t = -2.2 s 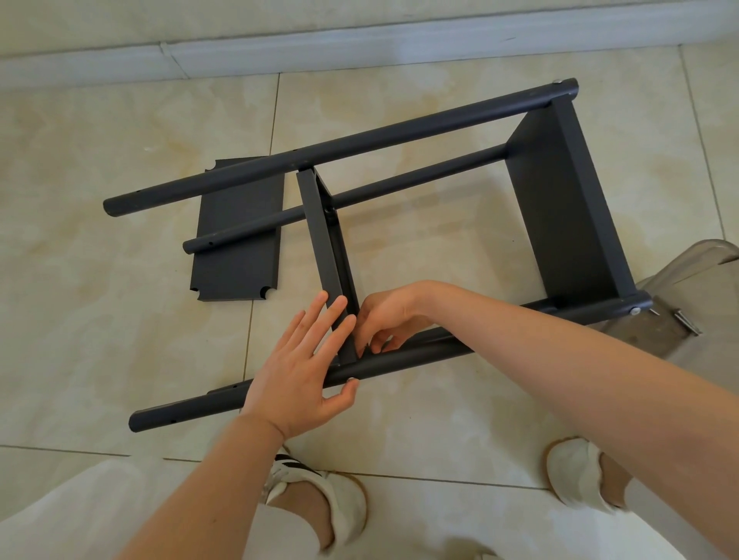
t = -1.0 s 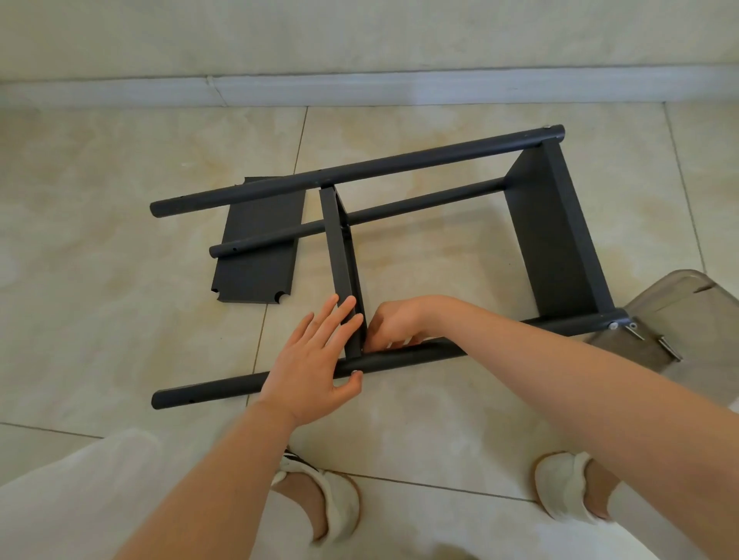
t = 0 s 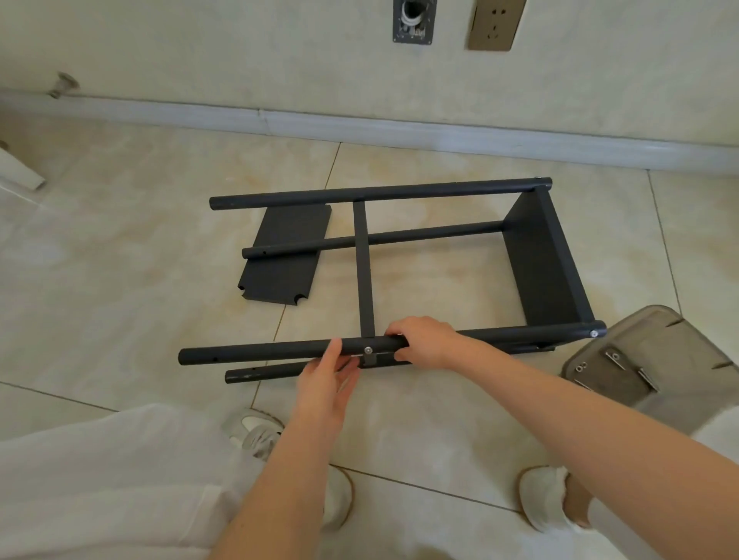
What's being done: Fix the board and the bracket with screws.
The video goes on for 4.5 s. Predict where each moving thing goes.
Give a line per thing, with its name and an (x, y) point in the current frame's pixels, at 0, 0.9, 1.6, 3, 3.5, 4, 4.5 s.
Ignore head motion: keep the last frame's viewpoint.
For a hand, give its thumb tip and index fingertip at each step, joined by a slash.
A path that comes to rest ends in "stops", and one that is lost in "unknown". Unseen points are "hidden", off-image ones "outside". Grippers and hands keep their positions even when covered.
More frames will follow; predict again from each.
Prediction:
black shelf rack with four poles: (365, 277) (372, 243) (390, 146) (453, 155) (469, 167) (449, 189) (459, 184)
left hand: (340, 343)/(342, 349) (327, 276)/(317, 270) (350, 140)/(331, 121) (328, 135)/(312, 96) (317, 136)/(293, 92) (291, 140)/(273, 144) (496, 304)/(512, 211)
right hand: (398, 350)/(386, 345) (397, 305)/(387, 297) (381, 266)/(378, 246) (648, 131)/(650, 113) (628, 185)/(663, 112) (586, 262)/(592, 253) (584, 262)/(592, 237)

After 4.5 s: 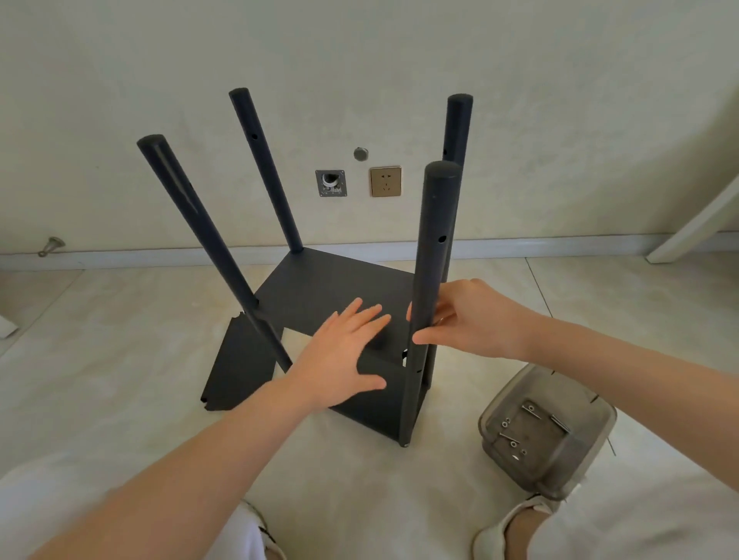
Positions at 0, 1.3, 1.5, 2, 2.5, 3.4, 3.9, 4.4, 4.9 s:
translucent gray plastic container: (546, 430) (546, 430) (540, 416) (493, 419) (458, 435) stops
silver screw: (507, 438) (507, 438) (507, 438) (507, 438) hidden hidden hidden hidden (426, 374)
left hand: (389, 373)/(388, 308) (413, 359)/(388, 320) (412, 359)/(388, 320) (413, 360)/(386, 322) (412, 359)/(386, 322) (409, 359)/(384, 325) (411, 359)/(387, 323) stops
right hand: (407, 335)/(407, 320) (481, 395)/(503, 410) (469, 423)/(490, 427) (450, 460)/(453, 463) (427, 492)/(425, 479) (435, 479)/(429, 471) (448, 477)/(441, 469) (454, 400)/(453, 397) (434, 378)/(436, 372)

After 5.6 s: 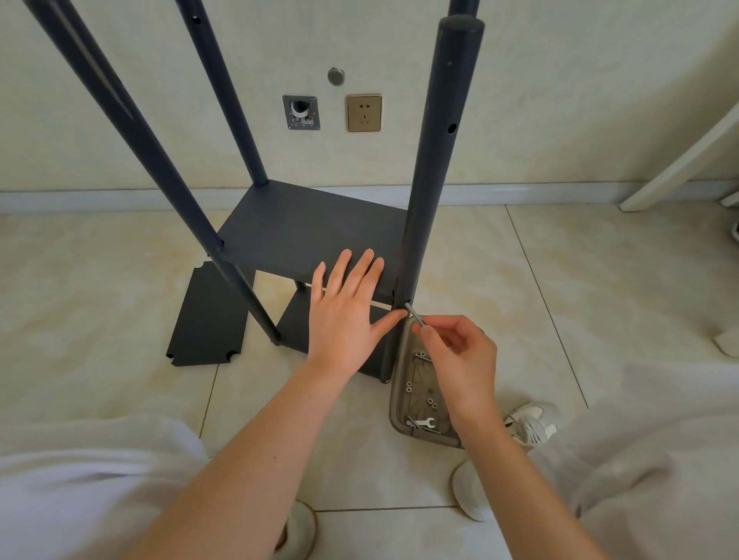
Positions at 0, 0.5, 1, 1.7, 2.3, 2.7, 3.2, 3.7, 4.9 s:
silver screw: (413, 314) (414, 309) (410, 305) (411, 300) (412, 302) (400, 285) (398, 286) (397, 284) hidden
left hand: (402, 303)/(374, 262) (404, 303)/(375, 262) (408, 304)/(377, 258) (377, 284)/(383, 294) (379, 286)/(386, 295) (380, 285)/(385, 291) (380, 284)/(384, 289) (377, 280)/(378, 285) (379, 280)/(390, 291)
right hand: (424, 327)/(422, 321) (422, 318)/(423, 312) (416, 309)/(415, 303) (414, 306)/(414, 298) (413, 301)/(418, 296) (409, 305)/(407, 282) (408, 307)/(399, 291) (406, 301)/(407, 283) (400, 303)/(397, 291)

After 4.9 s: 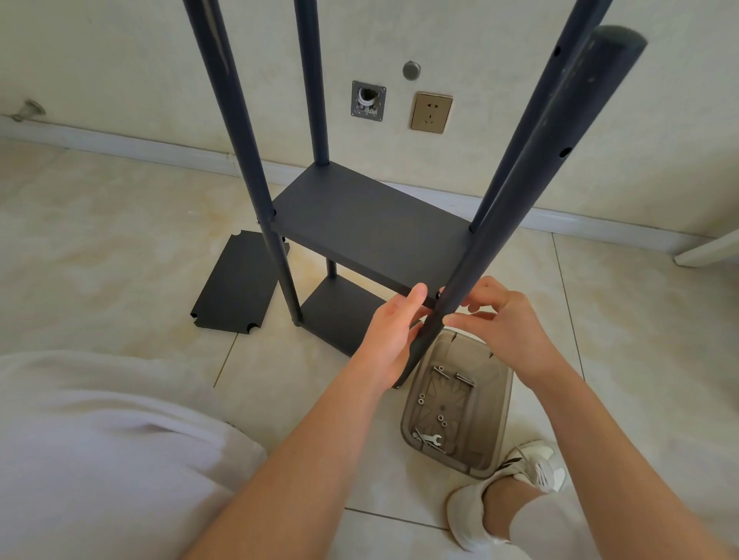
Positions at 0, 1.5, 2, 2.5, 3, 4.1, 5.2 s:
black shelf rack with four poles: (372, 229) (369, 226) (373, 220) (372, 219) (375, 222) (381, 226) (392, 227)
left hand: (422, 287)/(430, 299) (419, 309)/(393, 277) (450, 310)/(440, 286) (446, 309)/(439, 281) (445, 314)/(441, 288) (442, 317)/(437, 296) (441, 319)/(439, 298)
right hand: (441, 315)/(442, 303) (441, 310)/(445, 270) (457, 298)/(454, 263) (444, 266)/(438, 276) (445, 273)/(439, 276) (458, 365)/(450, 364) (448, 421)/(442, 418)

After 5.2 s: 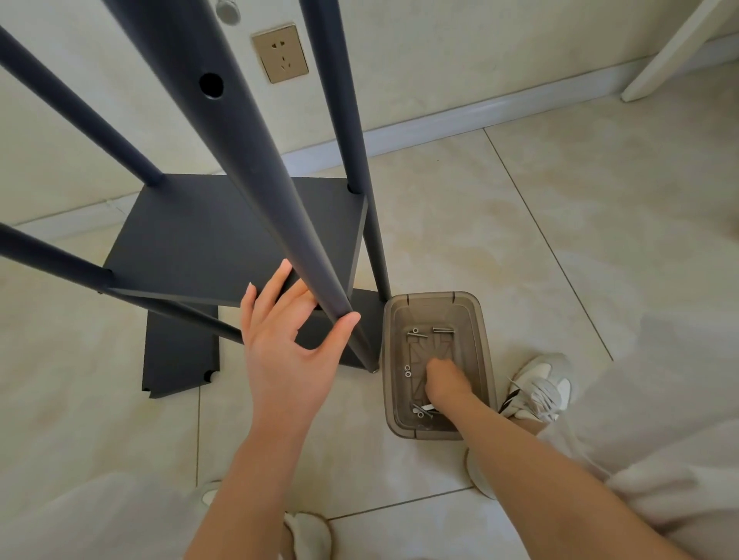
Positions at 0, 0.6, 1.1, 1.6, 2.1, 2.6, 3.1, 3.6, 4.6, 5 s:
black shelf rack with four poles: (237, 238) (227, 242) (228, 237) (190, 243) (34, 303) (16, 349) (139, 353) (224, 379) (227, 391) (236, 376)
small silver nut: hidden (418, 322) (367, 322) (299, 321) (203, 320) (148, 319) (197, 332) (254, 354) (263, 391) (260, 381)
left hand: (350, 314)/(338, 292) (352, 307)/(335, 278) (327, 304)/(315, 277) (280, 294)/(264, 268) (120, 316)/(53, 310) (71, 346)/(22, 340) (149, 377)/(128, 363) (230, 396)/(221, 385) (230, 428)/(196, 460) (235, 406)/(219, 382)
right hand: (439, 381)/(434, 379) (420, 317)/(419, 323) (349, 288)/(343, 301) (311, 290)/(303, 304) (197, 307)/(203, 317) (143, 315)/(157, 318) (192, 334)/(203, 325) (253, 358)/(258, 347) (262, 393)/(270, 375) (265, 385)/(272, 370)

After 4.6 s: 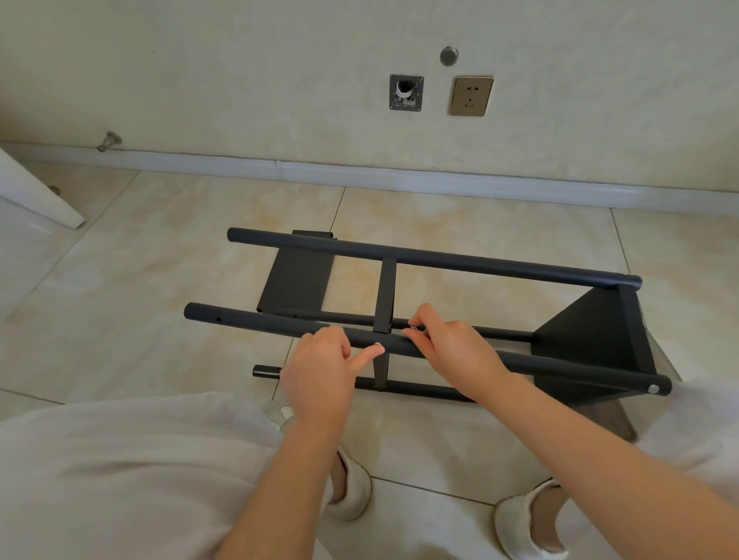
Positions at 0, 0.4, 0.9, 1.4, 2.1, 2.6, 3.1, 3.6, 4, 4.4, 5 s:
black shelf rack with four poles: (383, 318) (387, 312) (388, 306) (388, 302) (385, 320) stops
small silver nut: (404, 330) (404, 323) (399, 260) hidden hidden (394, 300) hidden hidden hidden (396, 358) hidden
left hand: (382, 342)/(347, 356) (380, 333)/(369, 312) (386, 341)/(378, 321) (392, 339)/(382, 320) (386, 377)/(385, 316) (387, 373)/(387, 317) (386, 370)/(384, 326) stops
right hand: (406, 331)/(411, 322) (409, 326)/(413, 319) (399, 257)/(404, 251) (392, 249)/(391, 255) (386, 273)/(382, 272) (391, 299)/(398, 304) (389, 346)/(393, 357) (381, 350)/(379, 354) (381, 352)/(378, 359) (382, 354)/(380, 356) (381, 356)/(377, 363)

